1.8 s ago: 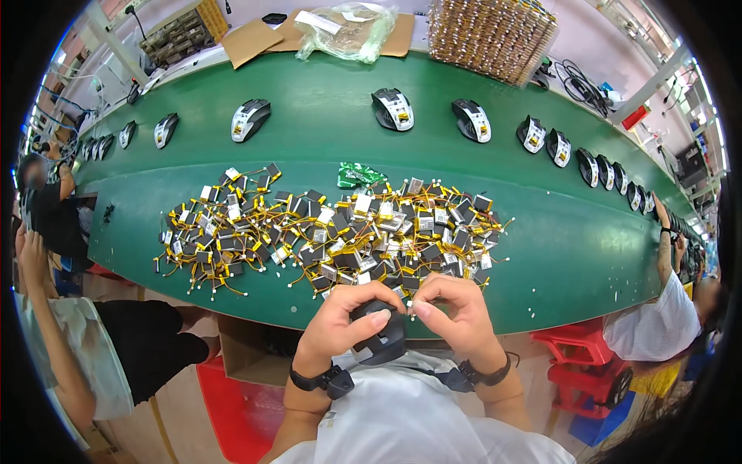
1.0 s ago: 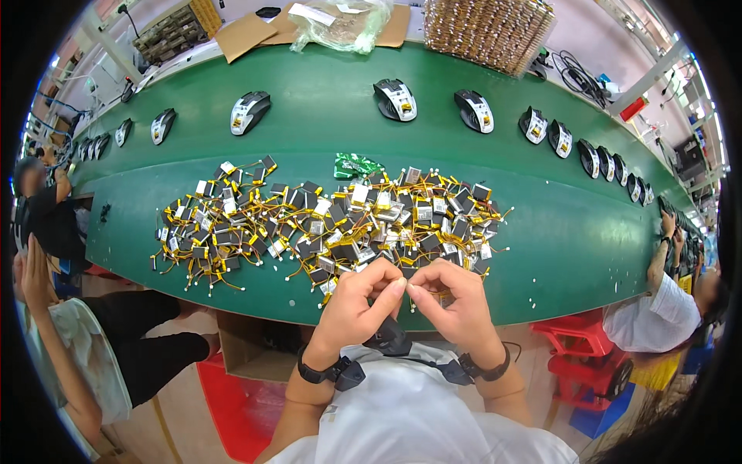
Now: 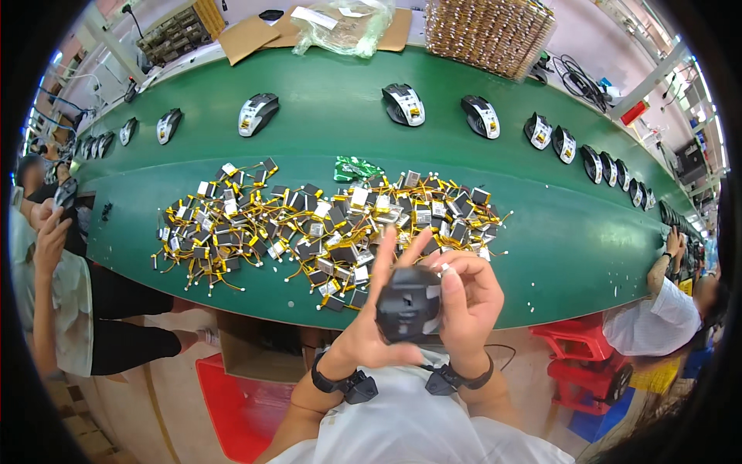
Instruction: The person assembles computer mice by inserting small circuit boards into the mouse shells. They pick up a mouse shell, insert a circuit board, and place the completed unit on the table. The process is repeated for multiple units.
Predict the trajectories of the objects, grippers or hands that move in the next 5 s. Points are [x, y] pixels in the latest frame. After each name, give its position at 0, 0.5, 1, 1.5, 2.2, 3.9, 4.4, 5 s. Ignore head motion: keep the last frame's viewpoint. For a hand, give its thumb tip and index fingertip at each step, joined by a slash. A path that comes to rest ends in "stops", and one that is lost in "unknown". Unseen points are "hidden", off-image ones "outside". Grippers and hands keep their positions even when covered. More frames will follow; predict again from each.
black and silver mouse shell: [410, 305] [350, 271] [355, 267] [358, 263] [354, 256] [329, 271] [330, 276] [339, 253]
left hand: [426, 358]/[387, 225] [304, 245]/[346, 204] [321, 234]/[359, 210] [327, 229]/[369, 215] [323, 220]/[362, 212] [285, 280]/[324, 208] [296, 297]/[324, 217] [300, 254]/[333, 205]
right hand: [447, 275]/[446, 271] [401, 304]/[405, 296] [404, 312]/[397, 297] [405, 311]/[389, 297] [393, 294]/[390, 282] [366, 303]/[355, 311] [364, 308]/[358, 317] [409, 272]/[405, 254]

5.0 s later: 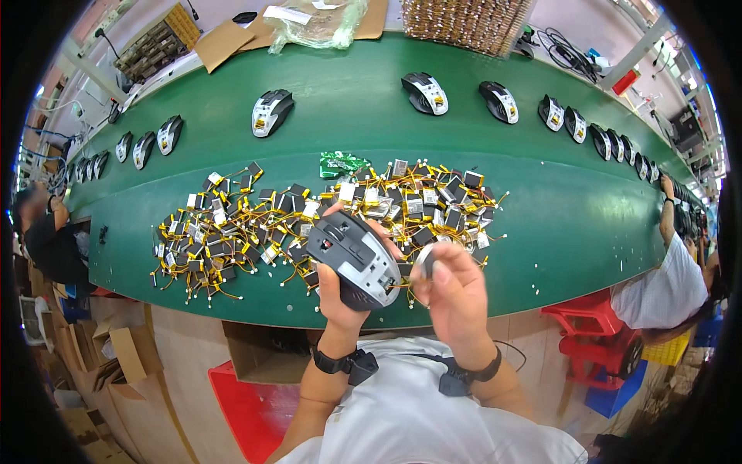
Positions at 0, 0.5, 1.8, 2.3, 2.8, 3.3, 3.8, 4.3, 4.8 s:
small battery with yellow tape and wires: [425, 261] [387, 283] [384, 287] [383, 278] [382, 272] [393, 275] [387, 280] [380, 281] [376, 292]
left hand: [312, 266]/[341, 207] [294, 240]/[335, 200] [321, 240]/[364, 206] [318, 238]/[359, 205] [310, 238]/[353, 208] [319, 237]/[364, 206] [309, 247]/[353, 208] [302, 246]/[342, 207] [291, 252]/[342, 202]
right hand: [432, 273]/[425, 253] [402, 295]/[407, 277] [398, 300]/[396, 281] [402, 298]/[403, 283] [390, 290]/[388, 276] [414, 296]/[396, 280] [408, 302]/[391, 294] [401, 305]/[392, 292] [403, 310]/[387, 304]

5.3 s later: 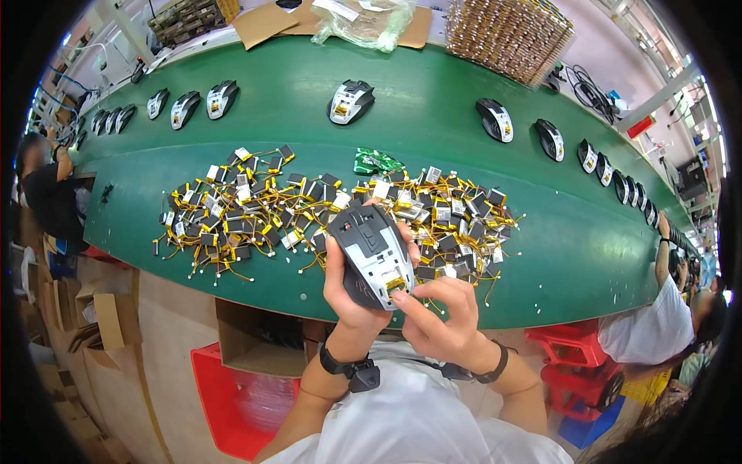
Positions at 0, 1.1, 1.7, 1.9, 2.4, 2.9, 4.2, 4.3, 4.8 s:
black and silver mouse shell: [373, 255] [385, 255] [384, 257] [384, 258] [383, 264] [387, 263] [192, 114] [194, 113] [216, 103]
small battery with yellow tape and wires: [395, 284] [410, 287] [411, 290] [414, 293] [415, 296] [412, 302] hidden hidden [209, 112]
left hand: [323, 238]/[375, 202] [335, 242]/[384, 202] [327, 250]/[377, 202] [326, 252]/[376, 202] [337, 269]/[377, 205] [332, 254]/[388, 203] [217, 101]/[205, 98] [212, 101]/[201, 98] [179, 108]/[159, 94]
right hand: [414, 311]/[400, 298] [414, 295]/[421, 245] [413, 302]/[419, 243] [413, 305]/[421, 246] [412, 299]/[403, 254] [416, 309]/[394, 280] [516, 178]/[520, 179] [528, 189]/[529, 190] [555, 240]/[554, 239]

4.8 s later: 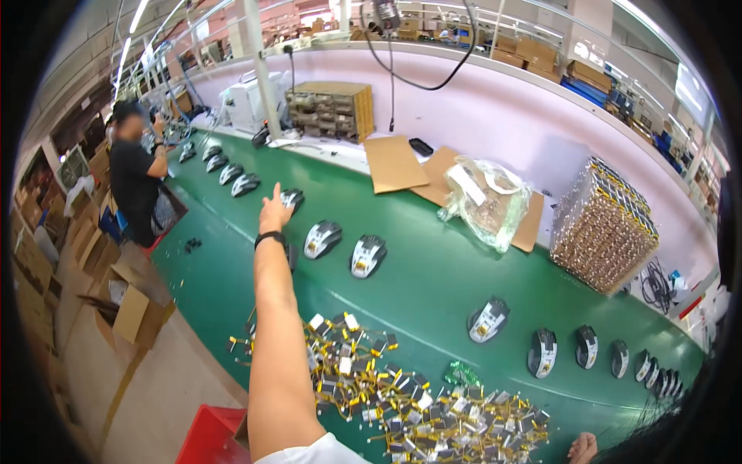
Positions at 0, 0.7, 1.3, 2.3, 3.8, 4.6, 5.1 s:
black and silver mouse shell: [291, 200] [280, 177] [459, 425] [476, 409] [476, 395] [478, 407] [475, 404]
left hand: [292, 209]/[276, 182] [277, 191]/[282, 189] [444, 343]/[443, 328] [492, 436]/[497, 391] [486, 412]/[506, 378] [490, 431]/[511, 383] [487, 427]/[511, 383]
right hand: [581, 436]/[580, 434] [581, 428]/[578, 429] [467, 371]/[485, 339] [491, 442]/[508, 414] [520, 430]/[515, 427] [500, 448]/[493, 441] [505, 433]/[503, 425]

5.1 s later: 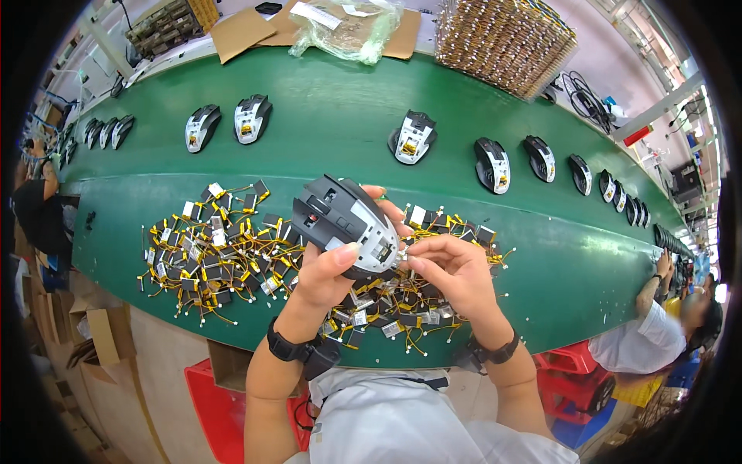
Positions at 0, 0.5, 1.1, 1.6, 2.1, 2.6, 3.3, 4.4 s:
black and silver mouse shell: [347, 227] [373, 245] [384, 253] [374, 251] [375, 248] [366, 240] [351, 254] [364, 250]
left hand: [350, 252]/[381, 188] [380, 270]/[408, 226] [403, 294]/[413, 224] [349, 219]/[389, 191] [349, 208]/[395, 204] [331, 203]/[378, 212] [307, 279]/[363, 191] [331, 257]/[370, 193]
right hand: [414, 261]/[409, 251] [429, 251]/[431, 240] [432, 241]/[432, 237] [421, 307]/[412, 289] [411, 291]/[402, 284] [404, 291]/[392, 274] [385, 297]/[372, 300] [436, 275]/[443, 248]

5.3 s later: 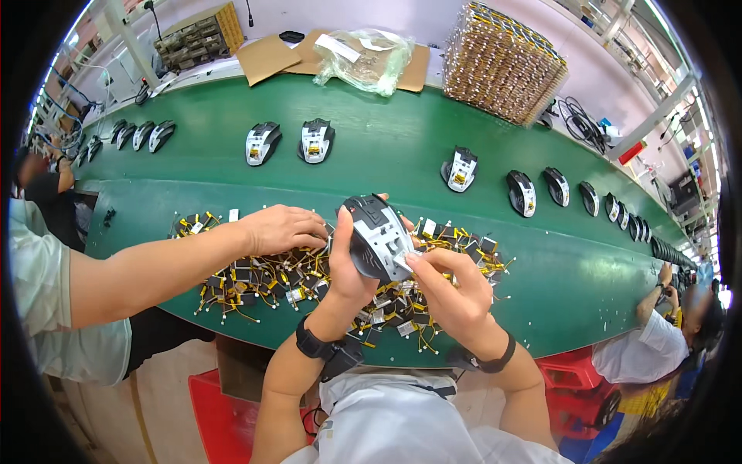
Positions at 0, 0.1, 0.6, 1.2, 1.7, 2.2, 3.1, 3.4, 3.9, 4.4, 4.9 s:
black and silver mouse shell: [378, 238] [373, 237] [380, 240] [368, 238] [358, 236] [343, 230] [344, 233] [367, 215] [424, 169] stops
small battery with yellow tape and wires: [405, 260] [401, 258] [400, 258] [394, 261] [385, 256] [370, 241] [361, 262] [383, 235] [431, 182] stops
green circuit board: [369, 205] [369, 205] [369, 205] [369, 205] [369, 205] [369, 205] [369, 205] [369, 205] [369, 205] [379, 195] [390, 183]
left hand: [337, 209]/[384, 197] [333, 209]/[383, 196] [345, 211]/[391, 201] [329, 223]/[373, 191] [311, 219]/[357, 189] [290, 211]/[338, 194] [280, 205]/[340, 181] [309, 196]/[341, 188] [348, 227]/[348, 207] [353, 229]/[359, 200] [381, 208]/[369, 196]
right hand: [422, 273]/[414, 256] [421, 277]/[410, 255] [416, 283]/[400, 264] [404, 271]/[408, 258] [393, 267]/[397, 255] [367, 282]/[363, 246] [370, 276]/[369, 231] [366, 202]/[357, 204] [453, 206]/[454, 199] [460, 232]/[453, 229] [463, 230]/[461, 222]

